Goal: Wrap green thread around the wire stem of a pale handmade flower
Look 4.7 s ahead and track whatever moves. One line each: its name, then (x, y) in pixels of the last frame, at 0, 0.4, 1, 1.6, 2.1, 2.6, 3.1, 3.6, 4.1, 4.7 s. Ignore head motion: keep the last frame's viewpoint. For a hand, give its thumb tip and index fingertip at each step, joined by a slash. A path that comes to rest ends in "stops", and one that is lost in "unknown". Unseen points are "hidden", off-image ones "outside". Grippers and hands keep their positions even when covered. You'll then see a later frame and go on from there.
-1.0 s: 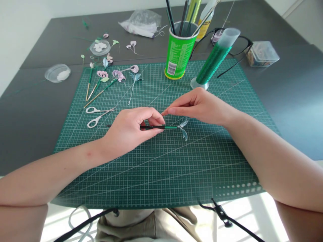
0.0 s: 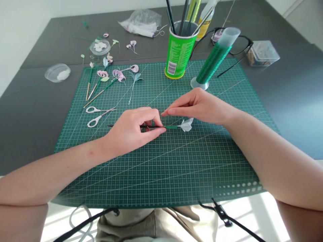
pale blue handmade flower on a black stem wrapped in green thread: (167, 127) (167, 126) (167, 125) (167, 123) (167, 122) (162, 110) (157, 106) (157, 107) (160, 107) (163, 104)
left hand: (162, 129)/(157, 131) (161, 128)/(159, 131) (163, 128)/(164, 127) (162, 126)/(161, 130) (163, 124)/(163, 120) (163, 115)/(162, 116) (162, 110)/(157, 110) (158, 107)/(162, 112) (160, 109)/(166, 111) (156, 110)/(165, 115)
right hand: (166, 114)/(162, 118) (166, 112)/(162, 117) (165, 109)/(162, 115) (167, 107)/(162, 114) (169, 109)/(167, 118) (170, 92)/(172, 102) (160, 98)/(150, 107) (156, 98)/(159, 104) (162, 94)/(160, 100) (166, 90)/(166, 96)

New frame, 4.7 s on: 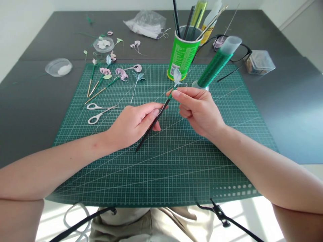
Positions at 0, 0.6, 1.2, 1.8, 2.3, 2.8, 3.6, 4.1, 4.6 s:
pale blue handmade flower on a black stem wrapped in green thread: (166, 105) (166, 107) (166, 106) (162, 106) (167, 123) (163, 108) (165, 120) (164, 119) (162, 116)
left hand: (159, 110)/(167, 115) (157, 116)/(149, 129) (155, 111)/(153, 125) (160, 106)/(161, 122) (169, 121)/(156, 140) (161, 109)/(162, 127) (160, 121)/(163, 127) (164, 119)/(167, 124) (162, 117)/(166, 121)
right hand: (170, 91)/(169, 97) (169, 91)/(170, 100) (170, 89)/(172, 99) (166, 97)/(167, 102) (162, 109)/(165, 115) (161, 108)/(164, 113) (178, 100)/(177, 99) (189, 98)/(184, 102) (194, 119)/(190, 116)

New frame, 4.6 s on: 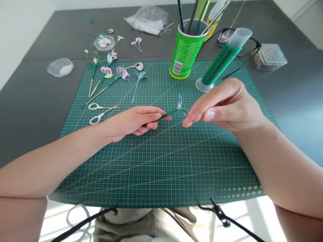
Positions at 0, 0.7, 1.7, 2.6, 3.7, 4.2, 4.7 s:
pale blue handmade flower on a black stem wrapped in green thread: (165, 116) (166, 120) (171, 137) (172, 132) (164, 116) (169, 127) (170, 129)
left hand: (165, 116)/(168, 121) (166, 121)/(165, 125) (169, 137)/(168, 141) (170, 136)/(166, 135) (161, 117)/(163, 118) (164, 126)/(164, 134) (167, 130)/(169, 133)
right hand: (200, 119)/(196, 116) (200, 161)/(192, 165) (172, 102)/(169, 103) (169, 106)/(170, 107) (185, 142)/(178, 145) (187, 110)/(163, 101) (175, 92)/(164, 100)

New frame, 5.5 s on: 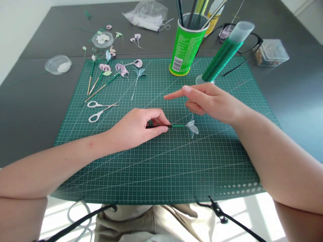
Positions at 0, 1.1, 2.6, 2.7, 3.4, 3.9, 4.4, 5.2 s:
pale blue handmade flower on a black stem wrapped in green thread: (171, 126) (170, 126) (168, 123) (168, 124) (166, 112) (160, 102) (159, 103) (150, 88)
left hand: (167, 129)/(166, 130) (168, 129)/(162, 130) (165, 125)/(162, 128) (166, 125)/(163, 128) (165, 116)/(164, 112) (162, 105)/(160, 103) (163, 106)/(160, 104) (151, 91)/(152, 89)
right hand: (177, 84)/(164, 102) (180, 83)/(166, 108) (181, 86)/(168, 106) (180, 86)/(167, 106) (181, 83)/(173, 113) (198, 58)/(188, 88) (175, 100)/(166, 98) (228, 39)/(245, 71)

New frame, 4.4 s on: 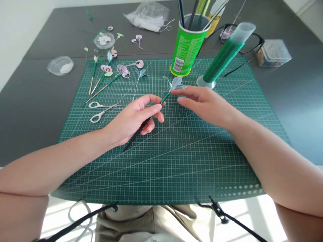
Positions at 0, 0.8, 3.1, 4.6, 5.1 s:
pale blue handmade flower on a black stem wrapped in green thread: (160, 104) (151, 89) (146, 93) (167, 122) (169, 126)
left hand: (164, 107)/(161, 105) (153, 92)/(153, 90) (150, 91)/(150, 93) (166, 124)/(165, 125) (167, 128)/(167, 134)
right hand: (176, 101)/(167, 98) (229, 40)/(247, 72) outside (165, 87)/(161, 98) (169, 77)/(163, 88)

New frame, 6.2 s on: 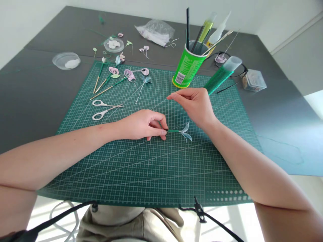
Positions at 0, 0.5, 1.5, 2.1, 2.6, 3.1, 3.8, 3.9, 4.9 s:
pale blue handmade flower on a black stem wrapped in green thread: (168, 130) (169, 127) (169, 125) (168, 124) (167, 123) stops
left hand: (167, 134)/(163, 134) (166, 131)/(165, 129) (167, 128)/(165, 129) (167, 129)/(166, 128) (167, 128)/(163, 127) (167, 126)/(162, 126) (166, 126)/(166, 125) (166, 126)/(166, 125) (166, 125)/(162, 124)

